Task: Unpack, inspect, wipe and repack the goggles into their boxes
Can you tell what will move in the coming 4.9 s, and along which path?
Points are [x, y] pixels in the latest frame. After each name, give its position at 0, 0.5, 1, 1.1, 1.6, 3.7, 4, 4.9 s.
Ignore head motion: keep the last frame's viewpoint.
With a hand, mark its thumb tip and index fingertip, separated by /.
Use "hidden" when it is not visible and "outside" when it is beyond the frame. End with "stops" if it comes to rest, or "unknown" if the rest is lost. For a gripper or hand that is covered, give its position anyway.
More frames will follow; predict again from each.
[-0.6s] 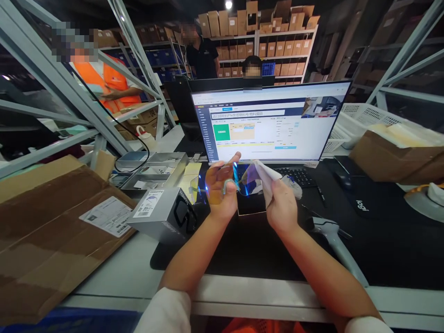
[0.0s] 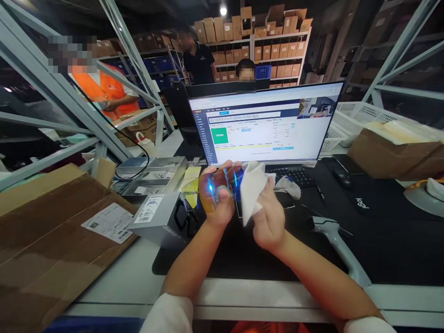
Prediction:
clear-framed goggles with blue mirrored lens: [223, 188] [227, 185] [224, 191] [223, 191] [223, 191] [237, 170] [246, 183] [286, 217]
crumpled off-white tissue: [253, 188] [260, 179] [256, 183] [248, 193] [256, 183] [369, 206] stops
folded white tissue: [436, 189] [436, 189] [436, 189] [436, 189] [436, 189] [434, 184] [383, 171] [322, 202]
left hand: [225, 193]/[216, 171] [230, 190]/[219, 171] [237, 191]/[220, 175] [236, 190]/[219, 175] [233, 192]/[219, 174] [249, 168]/[244, 159] [262, 178]/[257, 170] [292, 214]/[300, 208]
right hand: [256, 205]/[241, 185] [258, 200]/[252, 175] [255, 202]/[247, 177] [251, 208]/[243, 183] [262, 195]/[249, 178] [430, 174]/[436, 178] [406, 165]/[386, 169] [310, 203]/[306, 197]

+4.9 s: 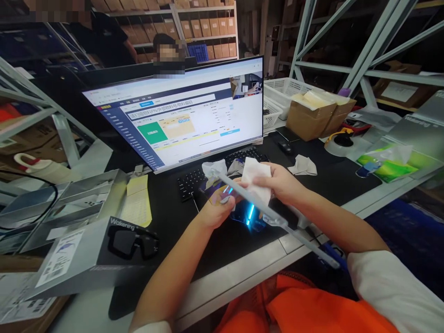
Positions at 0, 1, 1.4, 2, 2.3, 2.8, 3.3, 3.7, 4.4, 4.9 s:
clear-framed goggles with blue mirrored lens: [234, 202] [208, 178] [223, 184] [246, 191] [237, 186] [237, 189] [249, 199] [250, 203] [250, 206] [252, 202]
folded white tissue: [256, 178] [225, 157] [218, 160] [240, 168] [238, 170] [232, 165] [253, 174] [254, 176] stops
small blue spray bottle: [368, 168] [370, 164] [335, 172] [260, 189] [340, 187] [366, 162] [361, 167] stops
left hand: [236, 197]/[247, 187] [219, 176]/[215, 166] [227, 185]/[220, 172] [250, 192]/[244, 181] [239, 184]/[233, 175] [238, 189]/[229, 175] [244, 196]/[247, 184] [254, 206]/[254, 188] [250, 207]/[253, 190] [250, 200]/[253, 186]
right hand: [251, 181]/[250, 175] [370, 155]/[392, 147] unknown

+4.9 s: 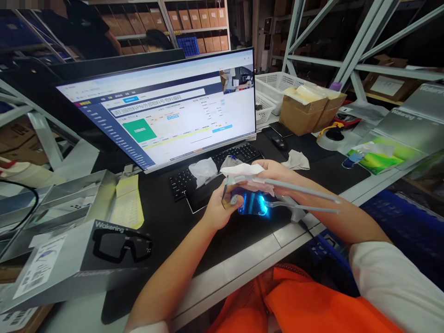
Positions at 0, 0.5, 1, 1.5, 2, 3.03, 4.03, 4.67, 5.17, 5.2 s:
clear-framed goggles with blue mirrored lens: [244, 199] [222, 185] [236, 189] [234, 187] [232, 186] [215, 186] [230, 190] [221, 186] [225, 189] [226, 191]
folded white tissue: [246, 174] [339, 164] [257, 172] [245, 185] [239, 181] [283, 162] [241, 189] [268, 169] [252, 174] [251, 174]
left hand: [242, 197]/[245, 182] [224, 181]/[224, 173] [243, 188]/[234, 179] [243, 189]/[236, 180] [240, 187]/[233, 180] [215, 186]/[212, 169] [226, 181]/[232, 181] [221, 188]/[212, 176] [235, 190]/[218, 185] [236, 192]/[220, 186]
right hand: [248, 181]/[248, 177] [322, 171]/[328, 177] [266, 180]/[266, 191] [248, 198]/[240, 186] [247, 202]/[236, 187] [290, 161]/[284, 158] [258, 195]/[243, 195] [272, 160]/[271, 163] unknown

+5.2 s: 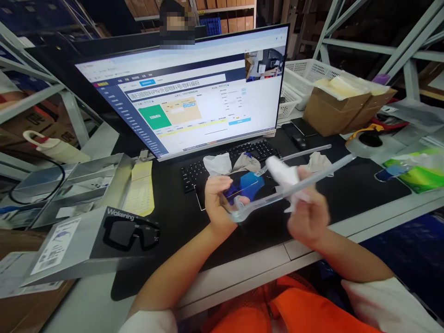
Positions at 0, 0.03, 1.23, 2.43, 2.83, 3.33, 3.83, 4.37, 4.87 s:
clear-framed goggles with blue mirrored lens: [239, 194] [240, 196] [219, 195] [253, 198] [239, 183] [228, 177] [256, 204] [246, 190] [269, 198]
folded white tissue: [271, 179] [270, 180] [299, 162] [279, 176] [250, 179] [275, 169] [281, 166] [271, 193] [292, 203]
left hand: [250, 197]/[232, 188] [252, 199]/[233, 189] [229, 200]/[214, 182] [255, 197]/[239, 189] [246, 185]/[233, 181] [226, 178]/[216, 166] [254, 203]/[252, 186] [245, 182]/[246, 179] [260, 201]/[256, 187]

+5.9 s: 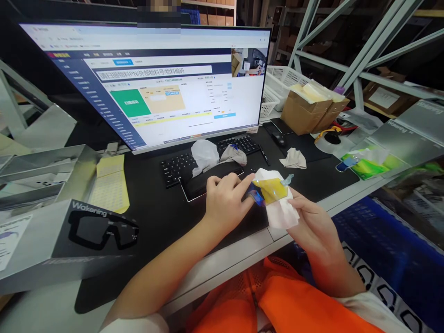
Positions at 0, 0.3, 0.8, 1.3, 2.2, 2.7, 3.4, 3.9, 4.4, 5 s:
clear-framed goggles with blue mirrored lens: [265, 191] [255, 178] [247, 202] [244, 203] [247, 199] [244, 199] [257, 203] [255, 205] [256, 202] [247, 195]
folded white tissue: [276, 198] [305, 193] [272, 160] [242, 184] [278, 149] [244, 187] [250, 181] [240, 180] [250, 171] [243, 183]
left hand: [249, 190]/[253, 176] [247, 181]/[243, 164] [247, 189]/[259, 190] [247, 189]/[262, 201] [249, 188]/[258, 189] [249, 185]/[252, 181] [256, 188]/[264, 194] [258, 191]/[263, 202] [260, 192]/[263, 200] [253, 189]/[253, 179]
right hand: [284, 200]/[271, 182] [316, 196]/[307, 178] [286, 175]/[279, 168] [258, 194]/[245, 189] [286, 149]/[280, 150] [260, 194]/[247, 193] [270, 186]/[256, 180] [258, 196]/[240, 178] [267, 175]/[256, 165] [258, 189]/[244, 182]

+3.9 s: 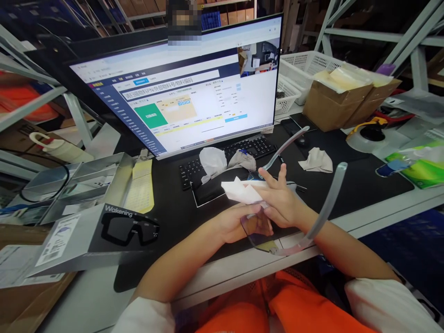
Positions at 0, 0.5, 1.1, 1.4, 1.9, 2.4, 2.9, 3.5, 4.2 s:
clear-framed goggles with blue mirrored lens: [258, 220] [260, 217] [250, 207] [243, 200] [236, 194] [233, 188] [224, 184] [182, 186] [212, 186]
folded white tissue: [243, 191] [255, 180] [247, 194] [253, 195] [259, 199] [311, 187] [243, 186] [307, 144] [358, 138]
left hand: [260, 206]/[268, 216] [263, 206]/[269, 214] [255, 202]/[259, 189] [244, 200]/[248, 186] [237, 194]/[236, 179] [241, 192]/[220, 184] [238, 185]/[222, 180] [197, 182]/[185, 167] [217, 187]/[204, 176]
right hand: [263, 210]/[244, 189] [275, 185]/[260, 175] [263, 201]/[247, 194] [267, 204]/[253, 205] [271, 198]/[264, 199] [305, 187]/[294, 174] [262, 194]/[243, 191] [311, 147]/[309, 142] [341, 162]/[336, 154]

